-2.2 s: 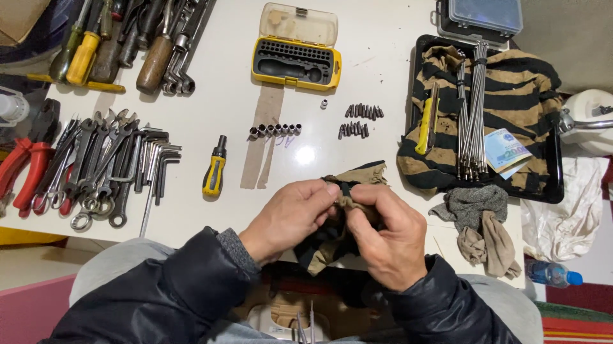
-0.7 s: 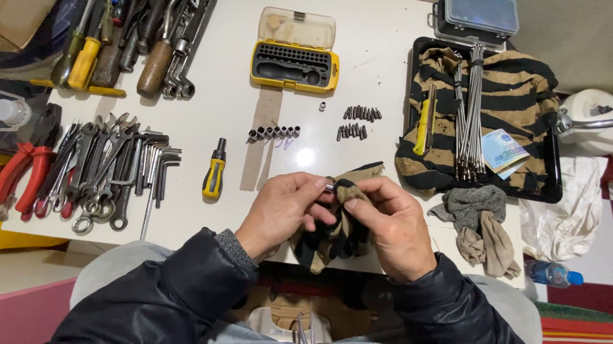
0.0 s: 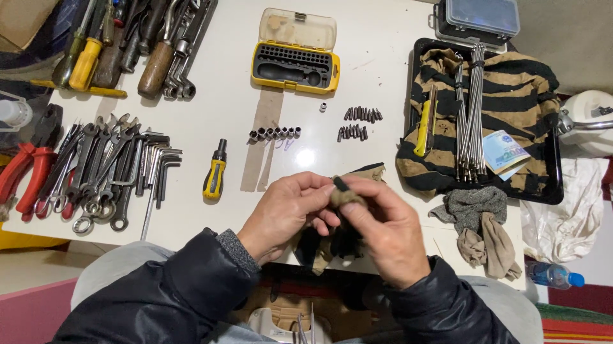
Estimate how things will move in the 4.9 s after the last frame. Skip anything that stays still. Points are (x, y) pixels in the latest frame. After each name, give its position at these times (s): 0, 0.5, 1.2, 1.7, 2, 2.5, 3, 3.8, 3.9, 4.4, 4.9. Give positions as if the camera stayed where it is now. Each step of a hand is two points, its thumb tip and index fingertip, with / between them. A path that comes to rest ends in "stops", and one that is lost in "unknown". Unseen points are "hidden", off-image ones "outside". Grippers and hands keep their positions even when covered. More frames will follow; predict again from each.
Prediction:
left hand: (334, 192)/(339, 192) (337, 193)/(337, 199) (338, 195)/(342, 202) (334, 193)/(333, 205) (335, 201)/(339, 198) (335, 208)/(334, 214) (338, 210)/(336, 217) (344, 198)/(337, 219) (343, 201)/(337, 221) (340, 198)/(338, 216) (338, 199)/(346, 215)
right hand: (346, 205)/(343, 186) (360, 198)/(362, 185) (351, 207)/(353, 194) (347, 203)/(340, 191) (348, 203)/(343, 196) (348, 222)/(350, 216) (348, 220)/(357, 216) (344, 215)/(349, 206) (350, 209)/(356, 201) (348, 210)/(346, 201) (350, 207)/(350, 197)

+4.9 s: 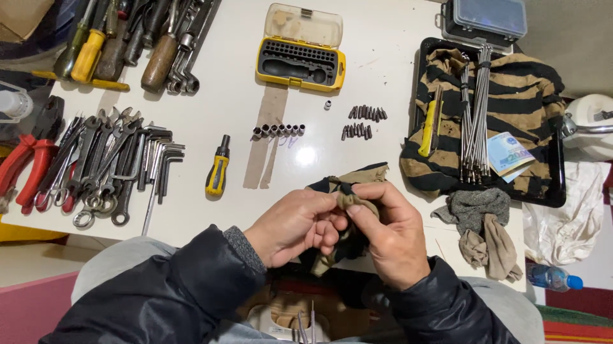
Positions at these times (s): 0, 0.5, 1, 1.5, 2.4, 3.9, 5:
left hand: (340, 197)/(348, 214) (340, 196)/(342, 213) (345, 202)/(346, 223) (346, 195)/(342, 217) (339, 204)/(341, 222) (346, 207)/(347, 222) (331, 187)/(334, 211)

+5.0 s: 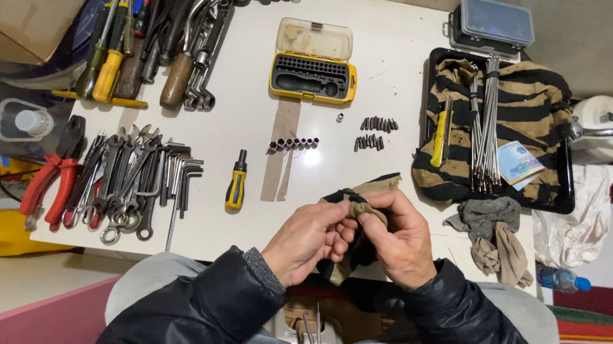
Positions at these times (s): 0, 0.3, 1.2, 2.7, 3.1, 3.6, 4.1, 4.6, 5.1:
black and tan striped rag: (359, 227) (363, 228) (371, 228) (369, 230) (366, 229) (368, 228) stops
small metal socket: (358, 212) (356, 209) hidden (360, 198) (358, 200) (360, 201) (362, 208) (364, 215) (366, 222)
left hand: (348, 203)/(352, 226) (355, 201)/(360, 223) (366, 206)/(363, 227) (356, 203)/(354, 200) (353, 200)/(356, 192) (357, 199)/(358, 194) (363, 208)/(365, 224) (362, 217)/(361, 230) (370, 217)/(364, 237)
right hand: (366, 216)/(363, 205) (373, 205)/(374, 201) (375, 206)/(378, 200) (396, 200)/(396, 188) (389, 207)/(385, 192) (386, 206)/(380, 189) (374, 217)/(375, 204) (377, 219)/(373, 207) (379, 217)/(376, 208)

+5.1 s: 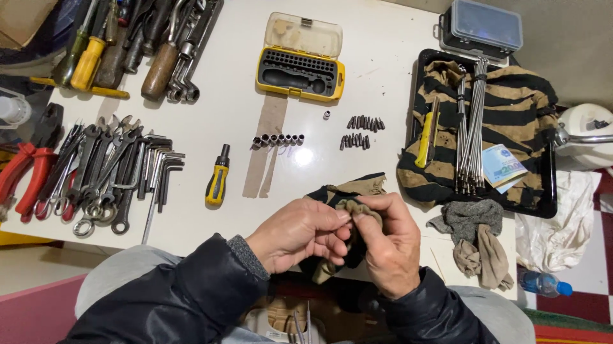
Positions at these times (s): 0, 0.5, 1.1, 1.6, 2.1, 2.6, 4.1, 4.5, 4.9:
small metal socket: (349, 219) (350, 219) hidden hidden (346, 213) hidden hidden hidden (349, 203)
left hand: (352, 214)/(346, 235) (348, 209)/(355, 233) (342, 204)/(347, 225) (344, 211)/(346, 232) (346, 200)/(354, 223) (340, 210)/(340, 213) (348, 211)/(345, 217) (346, 208)/(348, 212) (346, 204)/(352, 209)
right hand: (362, 214)/(359, 205) (363, 214)/(363, 203) (355, 216)/(352, 203) (355, 218)/(352, 208) (361, 209)/(361, 200) (351, 219)/(348, 208) (363, 207)/(365, 200) (360, 208)/(363, 197) (367, 203)/(365, 187)

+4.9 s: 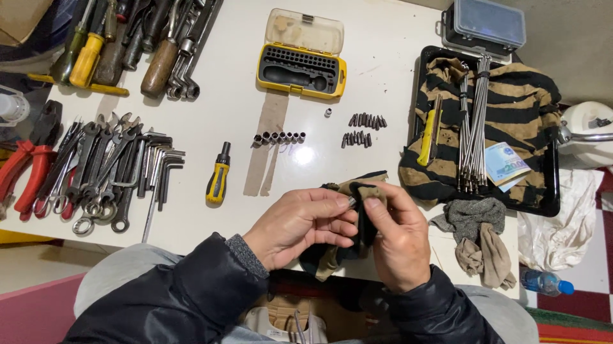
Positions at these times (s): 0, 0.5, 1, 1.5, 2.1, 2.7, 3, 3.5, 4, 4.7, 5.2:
black and tan striped rag: (358, 226) (353, 227) (347, 228) (348, 228) (349, 231) (345, 230) (338, 230) (348, 225) (349, 221) (348, 221) (345, 231)
small metal socket: (351, 203) (347, 204) hidden hidden hidden (345, 203) (338, 196) hidden hidden hidden hidden
left hand: (348, 203)/(353, 208) (344, 206)/(347, 204) (342, 202)/(339, 194) (340, 209)/(342, 204) (343, 211)/(342, 217) (346, 207)/(348, 202) (333, 191)/(334, 192) (329, 213)/(340, 203) (336, 201)/(351, 192) (345, 209)/(345, 209) (344, 210)/(338, 216)
right hand: (369, 202)/(367, 186) (384, 195)/(376, 188) (366, 209)/(354, 192) (357, 210)/(352, 200) (358, 217)/(361, 208) (360, 212)/(359, 204) (349, 214)/(352, 200) (385, 224)/(388, 219) (353, 222)/(351, 214) (354, 214)/(354, 206) (356, 215)/(355, 218)

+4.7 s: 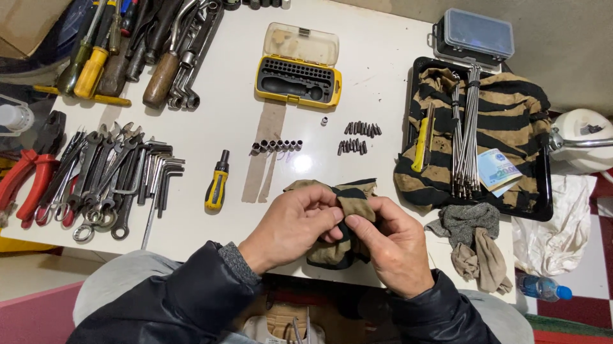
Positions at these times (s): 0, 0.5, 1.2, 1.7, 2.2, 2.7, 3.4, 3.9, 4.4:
black and tan striped rag: (345, 226) (342, 236) (338, 239) (338, 242) (341, 250) (337, 243) (336, 246) (341, 248) (338, 244)
left hand: (341, 214)/(341, 214) (341, 215)/(335, 220) (337, 212)/(333, 218) (333, 220)/(334, 219) (343, 214)/(336, 223) (334, 200)/(330, 204) (332, 219)/(326, 217) (339, 217)/(331, 222) (336, 209)/(332, 211)
right hand: (351, 219)/(350, 211) (352, 219)/(352, 223) (349, 223)/(345, 219) (349, 227)/(345, 225) (350, 225)/(356, 222) (357, 215)/(349, 204) (348, 230)/(340, 223) (355, 230)/(352, 224) (351, 221)/(345, 209)

